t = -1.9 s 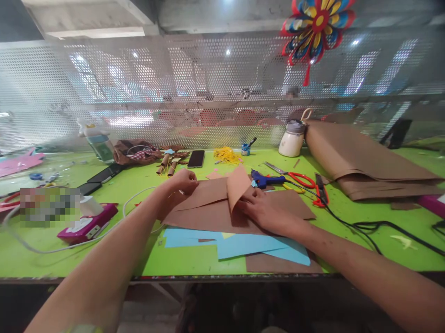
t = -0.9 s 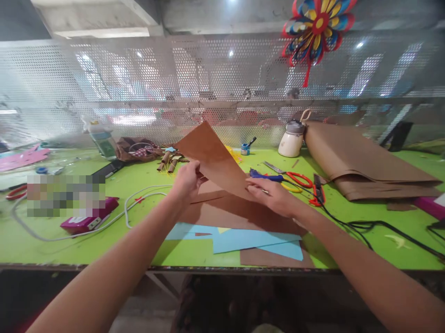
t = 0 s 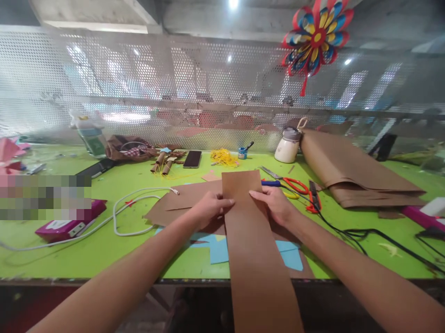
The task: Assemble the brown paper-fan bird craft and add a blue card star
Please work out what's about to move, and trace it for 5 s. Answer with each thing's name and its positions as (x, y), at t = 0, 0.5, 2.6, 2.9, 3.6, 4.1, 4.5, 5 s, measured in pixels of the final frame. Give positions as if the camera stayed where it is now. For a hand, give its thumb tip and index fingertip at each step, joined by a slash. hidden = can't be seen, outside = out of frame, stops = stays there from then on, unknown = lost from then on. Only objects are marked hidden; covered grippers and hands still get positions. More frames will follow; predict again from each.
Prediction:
long brown paper strip: (254, 245) (242, 254) (248, 249) (249, 248) (251, 247) (250, 246) (249, 245) (254, 247)
right hand: (251, 194)/(247, 195) (251, 195)/(251, 194) (254, 208)/(251, 209) (257, 203)/(252, 198) (245, 206)/(249, 213) (247, 205)/(250, 211) (254, 195)/(257, 203) (248, 201)/(250, 207)

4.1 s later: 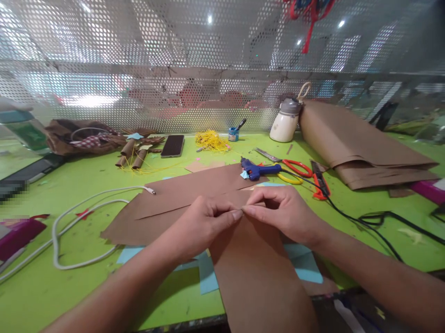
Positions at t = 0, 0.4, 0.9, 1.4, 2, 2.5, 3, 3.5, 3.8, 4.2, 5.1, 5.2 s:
long brown paper strip: (256, 275) (254, 272) (263, 276) (273, 273) (276, 269) (277, 273) (277, 285) (261, 289) (263, 289) (268, 313) outside (282, 332)
left hand: (247, 214)/(237, 234) (242, 210)/(236, 228) (246, 212)/(225, 232) (243, 213)/(225, 232) (242, 213)/(236, 229) (239, 214)/(223, 229) (242, 212)/(233, 227) (238, 218)/(231, 227) (236, 218)/(229, 227) (230, 213)/(220, 221) (229, 192)/(241, 208) (238, 206)/(245, 216)
right hand: (246, 210)/(250, 216) (255, 194)/(259, 204) (246, 203)/(250, 210) (253, 201)/(256, 208) (257, 196)/(261, 204) (254, 195)/(256, 204) (250, 204)/(253, 211) (249, 212)/(252, 217) (255, 204)/(261, 207) (267, 187)/(258, 190) (255, 231)/(254, 228) (246, 229)/(249, 228)

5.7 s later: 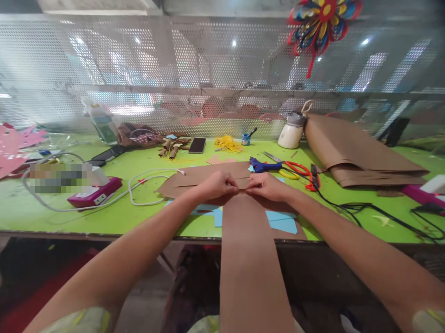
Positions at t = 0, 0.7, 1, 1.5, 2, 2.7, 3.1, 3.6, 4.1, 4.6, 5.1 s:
long brown paper strip: (250, 259) (252, 264) (252, 265) (254, 270) (256, 260) (257, 260) (257, 259) (263, 261) (269, 258) stops
left hand: (238, 190)/(237, 192) (232, 192)/(234, 193) (226, 192)/(231, 194) (231, 195)/(230, 196) (241, 179)/(234, 192) (246, 190)/(240, 197) (246, 190)/(243, 195) (248, 190)/(239, 196) (245, 189)/(245, 198) (247, 189)/(242, 197) (245, 189)/(238, 198)
right hand: (247, 191)/(247, 194) (251, 191)/(251, 195) (255, 192)/(254, 196) (258, 193)/(257, 196) (257, 190)/(256, 194) (252, 192)/(244, 185) (247, 188)/(250, 191) (247, 189)/(247, 191) (251, 184)/(253, 189) stops

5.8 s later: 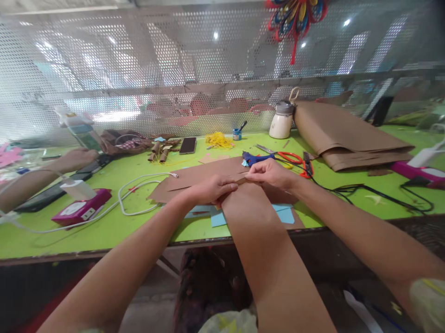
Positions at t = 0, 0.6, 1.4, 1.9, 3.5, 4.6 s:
long brown paper strip: (267, 253) (263, 249) (260, 252) (258, 244) (287, 214) (302, 215)
left hand: (240, 187)/(237, 195) (234, 181)/(228, 194) (236, 185)/(228, 194) (228, 177)/(220, 189) (230, 188)/(230, 190) (223, 193)/(227, 194)
right hand: (246, 178)/(252, 183) (249, 175)/(253, 180) (242, 182)/(247, 186) (254, 164)/(250, 171) (240, 187)/(242, 189) (244, 192)/(242, 192)

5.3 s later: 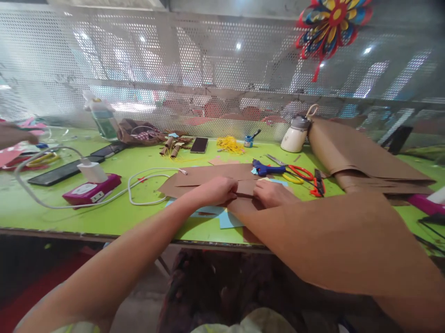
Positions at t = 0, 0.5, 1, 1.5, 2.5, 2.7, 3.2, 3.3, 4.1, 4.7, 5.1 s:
long brown paper strip: (330, 242) (315, 237) (330, 253) (326, 255) (283, 261) (283, 261) (285, 261) (292, 261) (298, 257) (306, 259) (298, 253)
left hand: (233, 196)/(233, 196) (233, 197)/(234, 198) (244, 180)/(233, 194) (248, 190)/(239, 200) (252, 191)/(236, 202) (253, 191)/(237, 200) (251, 189)/(237, 198) (252, 188)/(238, 200) (251, 185)/(240, 200) (252, 191)/(244, 200) (250, 186)/(239, 197)
right hand: (254, 201)/(255, 200) (257, 198)/(258, 200) (253, 194)/(253, 196) (259, 188)/(255, 193) (255, 190)/(255, 191) (256, 188)/(257, 189) (258, 181)/(256, 182) (257, 185)/(255, 184) (260, 179)/(258, 181) (260, 180)/(259, 182) (263, 177)/(262, 179)

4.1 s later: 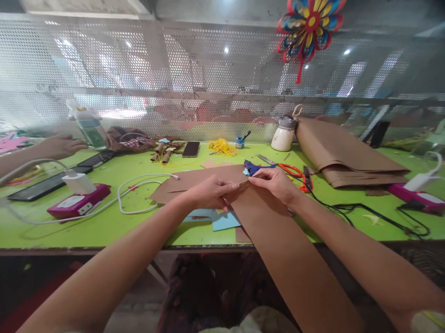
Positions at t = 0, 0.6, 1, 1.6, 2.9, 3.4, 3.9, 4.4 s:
long brown paper strip: (288, 253) (296, 254) (288, 249) (271, 248) (265, 231) (254, 237) (280, 258) (243, 262)
left hand: (241, 187)/(232, 202) (243, 192)/(235, 202) (240, 188)/(230, 199) (239, 181)/(234, 190) (232, 176)/(226, 187) (246, 198)/(246, 204) (235, 175)/(241, 188) (234, 196)/(230, 201)
right hand: (250, 180)/(249, 182) (249, 182)/(249, 183) (252, 178)/(252, 180) (248, 175)/(251, 179) (263, 165)/(257, 170) (253, 199)/(251, 197) (246, 191)/(246, 195) (244, 195)/(245, 197)

